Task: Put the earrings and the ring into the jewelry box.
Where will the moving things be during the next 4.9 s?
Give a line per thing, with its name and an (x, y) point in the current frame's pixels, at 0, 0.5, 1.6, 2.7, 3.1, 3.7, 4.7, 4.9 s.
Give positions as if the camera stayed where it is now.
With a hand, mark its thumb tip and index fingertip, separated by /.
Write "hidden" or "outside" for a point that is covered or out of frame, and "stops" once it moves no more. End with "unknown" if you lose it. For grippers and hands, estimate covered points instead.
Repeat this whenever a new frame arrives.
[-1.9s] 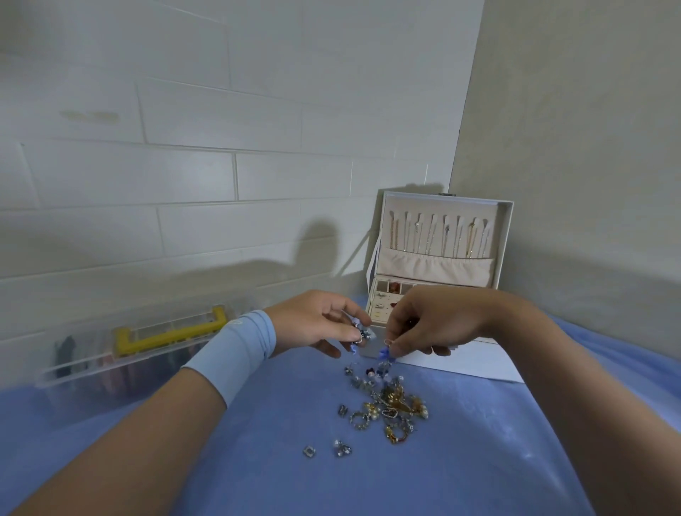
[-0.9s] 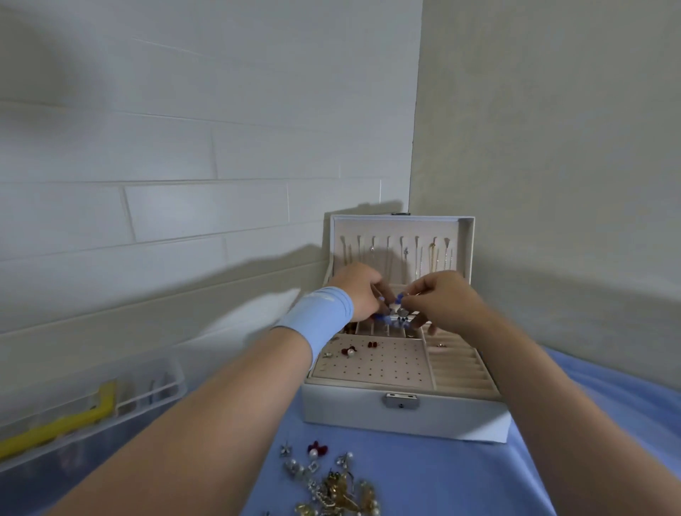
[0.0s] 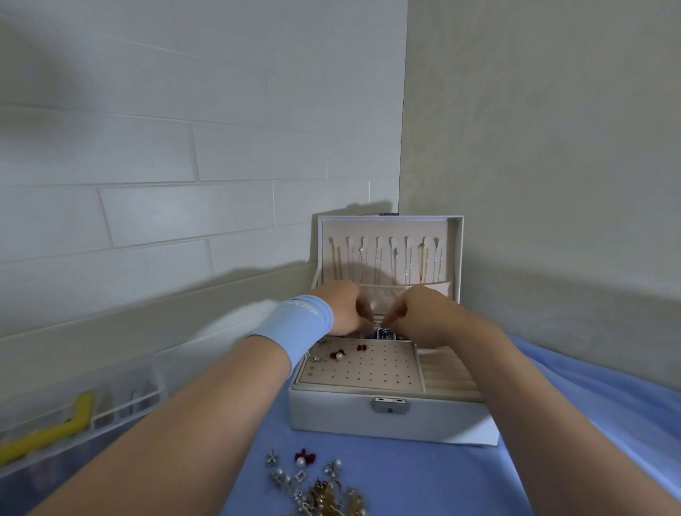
silver pearl earring: (333, 467) (333, 467) (333, 467) (342, 373) hidden hidden hidden hidden
left hand: (372, 323)/(372, 322) (367, 316)/(377, 317) (324, 348)/(328, 351) (303, 458)/(296, 451) (294, 375)/(309, 372) (303, 332)/(322, 328) (331, 320)/(344, 314) (335, 344)/(341, 337)
right hand: (395, 322)/(380, 328) (386, 326)/(395, 330) (331, 355)/(337, 366) (349, 377)/(350, 371) (357, 359)/(355, 352) (344, 365)/(338, 365) (350, 359)/(339, 352) (350, 363)/(344, 360)

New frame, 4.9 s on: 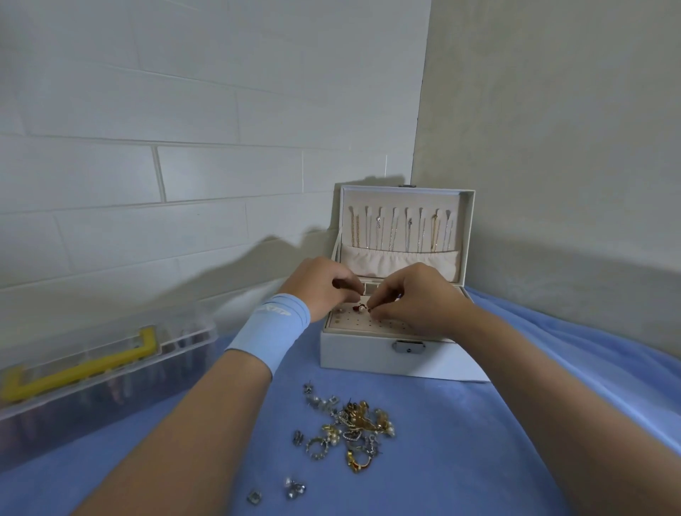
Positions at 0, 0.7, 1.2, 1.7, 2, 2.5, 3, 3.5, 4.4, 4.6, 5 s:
right hand: (373, 313)/(368, 310) (372, 311)/(373, 309) (377, 305)/(376, 305) (375, 307)/(371, 303) (379, 296)/(366, 292) (376, 297)/(371, 296) (374, 299)/(372, 300) (372, 311)/(372, 311) (369, 317)/(370, 320) (370, 318)/(371, 320) (369, 310)/(370, 317)

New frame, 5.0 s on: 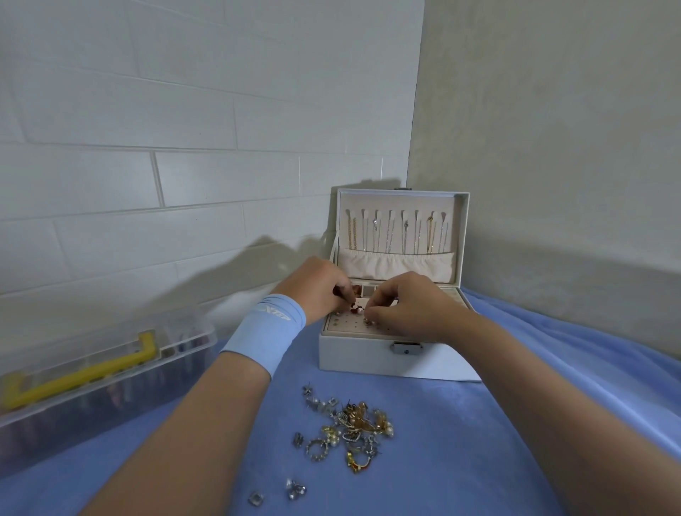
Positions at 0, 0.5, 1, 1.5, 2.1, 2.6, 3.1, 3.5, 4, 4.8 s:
red bow pearl earring: hidden (356, 260) (352, 265) (370, 307) (368, 314) stops
gold butterfly ring: (365, 421) (365, 421) (365, 421) (365, 421) (365, 421) (365, 421) (352, 398) (341, 380) (328, 358) (312, 361)
left hand: (345, 303)/(355, 302) (350, 265)/(355, 258) (344, 272)/(351, 263) (354, 304)/(363, 306) (356, 302)/(363, 301) (346, 296)/(355, 293) (348, 404)/(345, 394) (362, 381)/(354, 360) (330, 345)/(321, 348) (321, 343)/(318, 356)
right hand: (367, 312)/(368, 319) (357, 270)/(356, 261) (351, 272)/(350, 266) (371, 312)/(364, 302) (370, 305)/(360, 306) (370, 295)/(361, 298) (369, 421)/(356, 413) (358, 378)/(358, 378) (364, 375)/(359, 374) (349, 396)/(339, 397)

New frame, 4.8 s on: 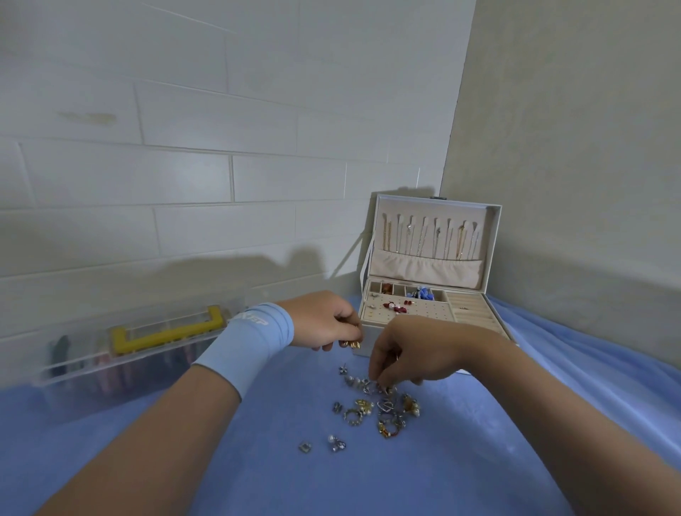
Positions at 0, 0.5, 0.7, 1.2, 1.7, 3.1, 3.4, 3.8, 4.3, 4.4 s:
gold butterfly ring: (350, 344) (371, 316) (386, 329) (394, 296) (435, 240) (434, 246) (440, 253) (453, 269) (467, 288) (465, 291)
gold heart dangle earring: (387, 392) (399, 320) (401, 316) (399, 308) (425, 268) (418, 259) (404, 275) (401, 283) (398, 292) (398, 293)
left hand: (360, 329)/(356, 340) (376, 303)/(388, 312) (395, 315)/(390, 326) (393, 282)/(394, 293) (435, 232)/(434, 239) (425, 247)/(428, 245) (410, 268)/(415, 261) (413, 282)/(414, 278) (404, 282)/(408, 282) (404, 282)/(407, 283)
right hand: (382, 376)/(372, 376) (401, 305)/(393, 316) (403, 301)/(395, 302) (404, 284)/(399, 282) (430, 255)/(427, 243) (428, 257)/(429, 245) (438, 264)/(440, 255) (454, 281)/(461, 286) (471, 288)/(456, 284) (466, 290)/(451, 287)

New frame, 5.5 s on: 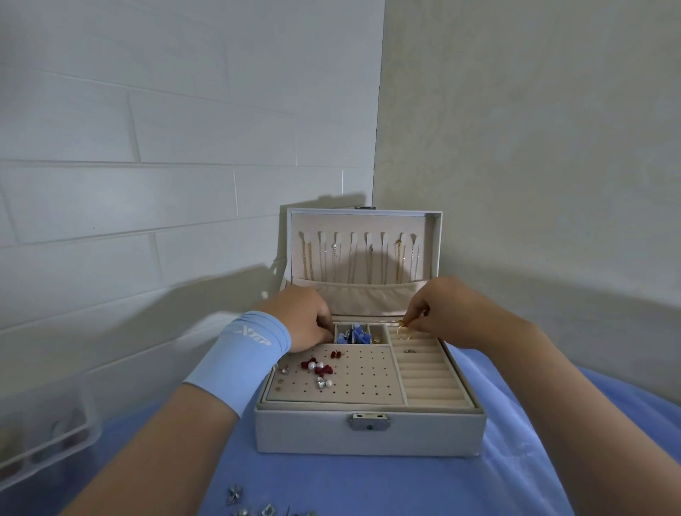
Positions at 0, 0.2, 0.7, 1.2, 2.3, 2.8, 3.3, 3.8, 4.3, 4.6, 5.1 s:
gold butterfly ring: (400, 328) (400, 328) (407, 335) (408, 339) (408, 339) (408, 339) hidden hidden hidden hidden hidden
gold square stud earring: hidden hidden hidden hidden (321, 483) (302, 462) (296, 430) (326, 350) (349, 349) (348, 362) (348, 386)
small silver stud earring: hidden hidden hidden hidden (241, 505) (239, 469) (260, 440) (249, 368) hidden hidden hidden
left hand: (332, 329)/(335, 331) (335, 328)/(336, 330) (390, 328)/(402, 331) (389, 338)/(397, 332) (243, 491)/(246, 481) (240, 442)/(216, 484) (258, 414)/(268, 437) (245, 353)/(239, 367) (300, 347)/(308, 341) (294, 347)/(302, 343) (306, 356)/(312, 355)
right hand: (407, 322)/(403, 322) (407, 321)/(403, 324) (412, 322)/(402, 330) (399, 315)/(387, 322) (327, 493)/(321, 490) (308, 482)/(306, 471) (298, 443)/(303, 425) (328, 366)/(316, 358) (352, 346)/(361, 376) (345, 365)/(340, 360) (341, 374)/(341, 376)

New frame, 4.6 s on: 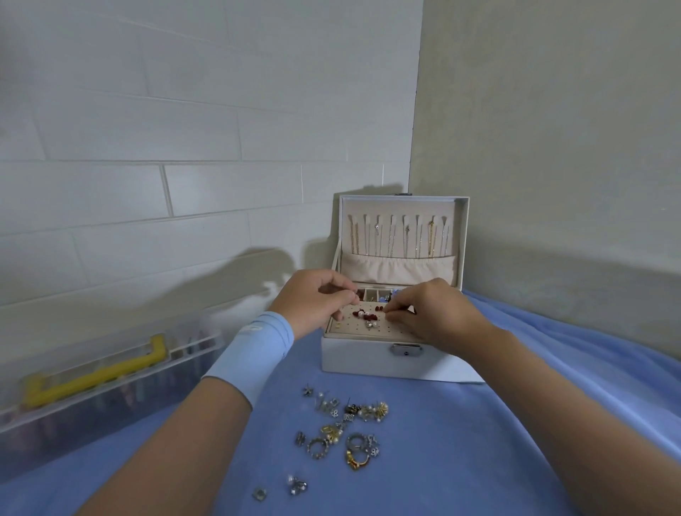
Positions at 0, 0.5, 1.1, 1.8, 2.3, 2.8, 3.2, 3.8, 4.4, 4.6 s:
gold square stud earring: (390, 311) (389, 327) stops
small silver stud earring: hidden hidden (370, 268) (347, 294) (347, 301) (350, 307) (350, 307) (350, 307) (350, 307) hidden
silver flower stud earring: (308, 392) (308, 392) (308, 392) (308, 392) (317, 366) (331, 305) (327, 280) (378, 307) (356, 302) (342, 302)
left hand: (350, 294)/(356, 292) (359, 300)/(363, 299) (363, 272)/(366, 271) (314, 379)/(314, 374) (309, 366)/(317, 365) (325, 303)/(333, 307) (325, 275)/(336, 285) (329, 354)/(333, 356) (317, 399)/(327, 392) (328, 399)/(327, 393)
right hand: (387, 311)/(383, 310) (384, 317)/(384, 318) (374, 274)/(370, 273) (351, 291)/(352, 294) (352, 296)/(356, 302) (347, 286)/(350, 294) (327, 294)/(323, 278) (380, 304)/(387, 306) (359, 296)/(363, 298) (346, 294)/(351, 296)

